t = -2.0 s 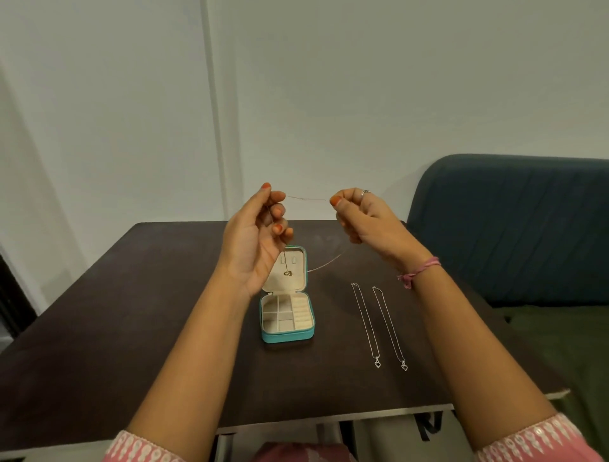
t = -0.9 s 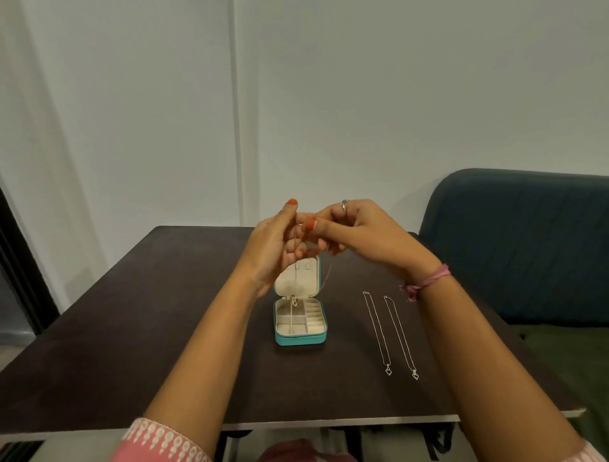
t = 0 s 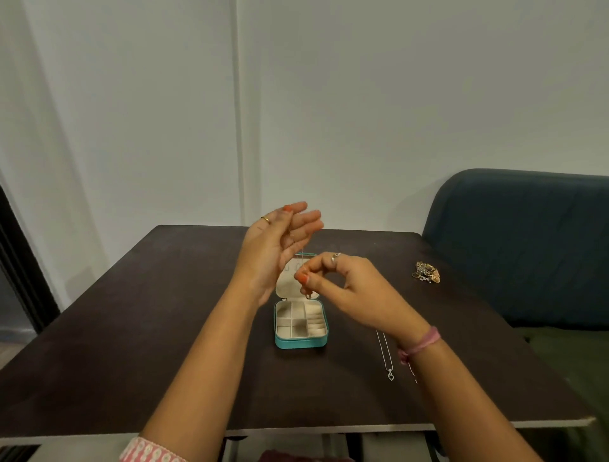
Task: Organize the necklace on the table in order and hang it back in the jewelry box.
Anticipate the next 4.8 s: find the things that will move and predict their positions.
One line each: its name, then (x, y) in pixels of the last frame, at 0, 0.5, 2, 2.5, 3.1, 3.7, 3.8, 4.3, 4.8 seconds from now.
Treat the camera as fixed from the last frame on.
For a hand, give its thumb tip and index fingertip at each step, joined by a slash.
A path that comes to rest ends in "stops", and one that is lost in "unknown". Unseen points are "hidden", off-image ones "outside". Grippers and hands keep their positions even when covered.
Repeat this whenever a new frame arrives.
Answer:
rose gold pendant necklace: (306, 286) (324, 270) (317, 246) (305, 237) (308, 255) (294, 239) (292, 238) (280, 237) (278, 236)
left hand: (288, 207)/(308, 205) (324, 222)/(326, 263) (266, 202)/(317, 238) (280, 200)/(314, 214) (299, 222)/(316, 230) (279, 223)/(284, 234) (277, 224)/(281, 237) (269, 226)/(274, 238) (277, 248)/(281, 241)
right hand: (300, 275)/(297, 279) (321, 252)/(316, 257) (328, 238)/(317, 219) (316, 239)/(307, 224) (314, 235)/(304, 226) (307, 231)/(300, 227) (303, 232)/(301, 227) (289, 234)/(285, 235) (282, 218)/(275, 221)

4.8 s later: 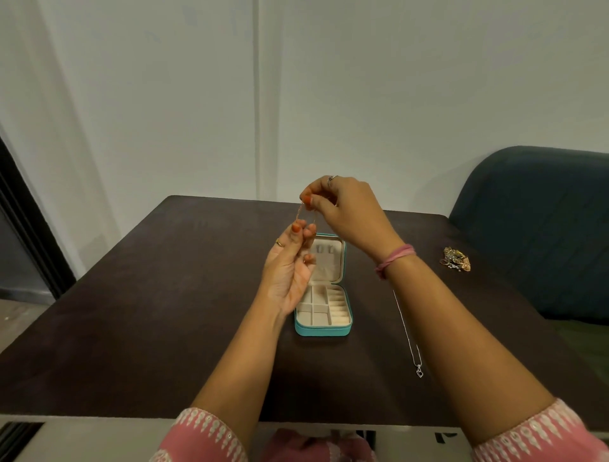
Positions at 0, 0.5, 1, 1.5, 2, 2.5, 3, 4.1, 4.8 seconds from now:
rose gold pendant necklace: (304, 215) (313, 238) (310, 262) (307, 262) (310, 264) (309, 264) (311, 261) (311, 261) hidden
silver heart pendant necklace: (409, 335) (409, 335) (409, 335) (409, 335) (409, 335) (409, 335) (409, 335) (396, 299) (390, 262)
left hand: (303, 230)/(307, 222) (297, 248)/(291, 236) (298, 263)/(288, 253) (299, 267)/(296, 255) (302, 268)/(298, 255) (301, 269)/(298, 255) (301, 268)/(296, 254) (378, 218)/(390, 223) (347, 189)/(363, 198)
right hand: (310, 196)/(301, 199) (313, 214)/(306, 215) (312, 242)/(308, 238) (308, 244)/(309, 236) (311, 239)/(313, 234) (311, 242)/(320, 233) (369, 243)/(368, 236) (395, 246)/(391, 248) (416, 236)/(406, 236)

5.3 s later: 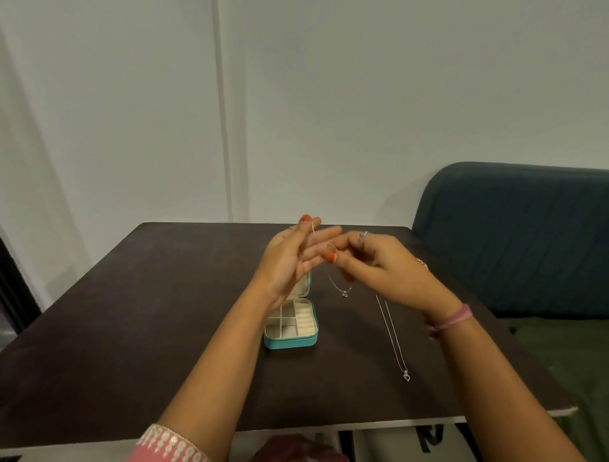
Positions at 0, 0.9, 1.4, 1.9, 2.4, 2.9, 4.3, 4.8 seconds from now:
silver heart pendant necklace: (336, 276) (318, 239) (331, 263) (323, 251) (321, 243) (323, 246) (295, 215) (292, 266)
left hand: (308, 218)/(323, 220) (301, 190)/(318, 180) (324, 225)/(338, 232) (325, 207)/(334, 238) (294, 195)/(346, 219) (315, 217)/(323, 233) (293, 222)/(287, 211) (254, 280)/(239, 273)
right hand: (329, 254)/(325, 258) (314, 263)/(309, 258) (324, 241)/(323, 245) (336, 230)/(329, 229) (334, 229)/(324, 222) (330, 226)/(322, 231) (301, 195)/(303, 197) (296, 249)/(297, 246)

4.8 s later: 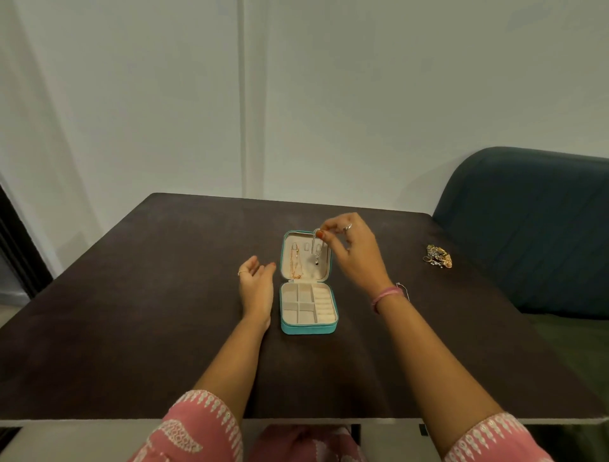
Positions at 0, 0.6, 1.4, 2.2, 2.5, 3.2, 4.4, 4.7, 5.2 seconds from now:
silver heart pendant necklace: (316, 250) (306, 262) (307, 262) (306, 262) (306, 262) (306, 262) hidden hidden hidden
silver heart pendant necklace: (403, 291) (403, 291) (403, 291) (403, 291) (403, 291) (419, 334) (403, 307) (375, 252) (410, 292)
left hand: (271, 262)/(255, 253) (285, 267)/(280, 254) (284, 267)/(280, 254) (287, 273)/(277, 254) (280, 268)/(268, 250) (294, 241)/(298, 228) (325, 200)/(329, 215) (318, 194)/(328, 186) (350, 211)/(370, 236)
right hand: (321, 232)/(321, 229) (308, 245)/(309, 243) (309, 242)/(323, 232) (381, 264)/(378, 256) (412, 284)/(407, 280) (405, 276)/(398, 280) (389, 227)/(384, 228) (358, 264)/(349, 266) (368, 223)/(364, 236)

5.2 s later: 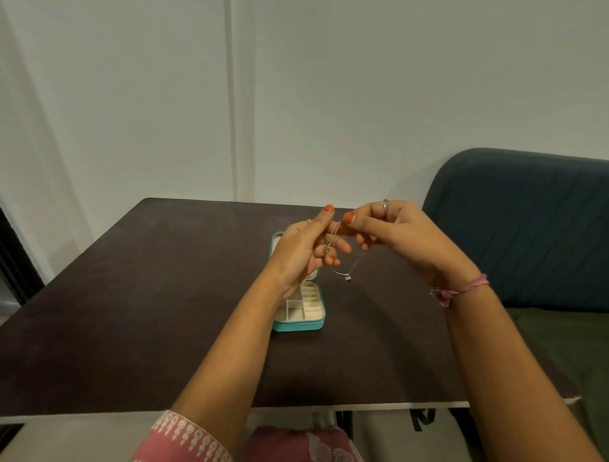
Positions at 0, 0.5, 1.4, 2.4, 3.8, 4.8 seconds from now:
silver heart pendant necklace: (341, 252) (315, 228) (339, 255) (332, 241) (315, 221) (305, 259)
left hand: (331, 209)/(351, 232) (295, 190)/(309, 191) (344, 207)/(347, 234) (330, 212)/(350, 218) (316, 234)/(309, 222) (277, 261)/(273, 251)
right hand: (347, 219)/(344, 232) (337, 252)/(329, 254) (345, 231)/(338, 237) (338, 228)/(330, 212) (320, 208)/(317, 211) (310, 244)/(309, 242)

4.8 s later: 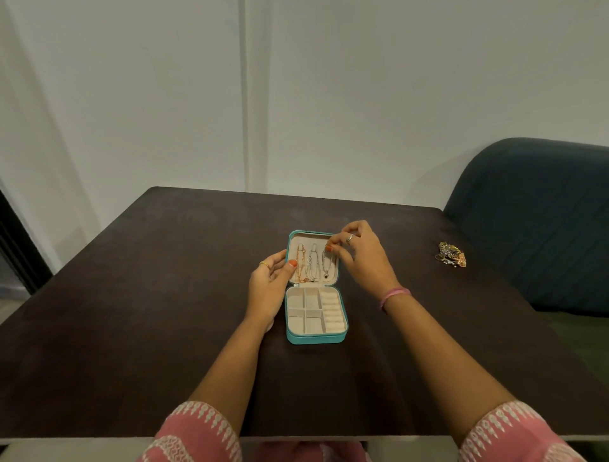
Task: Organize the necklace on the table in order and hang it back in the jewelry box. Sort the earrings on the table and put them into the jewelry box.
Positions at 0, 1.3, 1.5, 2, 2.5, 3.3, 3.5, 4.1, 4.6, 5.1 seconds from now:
pile of gold and silver earrings: (451, 254) (451, 254) (451, 254) (451, 254) (451, 254) (450, 249) (446, 248) (437, 296) (446, 342) (449, 344)
left hand: (294, 263)/(289, 251) (293, 267)/(288, 252) (294, 265)/(289, 251) (277, 260)/(270, 245) (377, 240)/(387, 226) (416, 291)/(407, 266) (419, 291)/(411, 265) (418, 301)/(414, 276) (434, 349)/(423, 323) (436, 349)/(429, 347)
right hand: (331, 245)/(329, 243) (329, 245)/(336, 232) (349, 248)/(350, 238) (353, 302)/(352, 288) (374, 304)/(368, 296) (429, 248)/(447, 234) (427, 249)/(438, 238) (423, 292)/(428, 281) (464, 328)/(456, 311) (468, 328)/(462, 316)

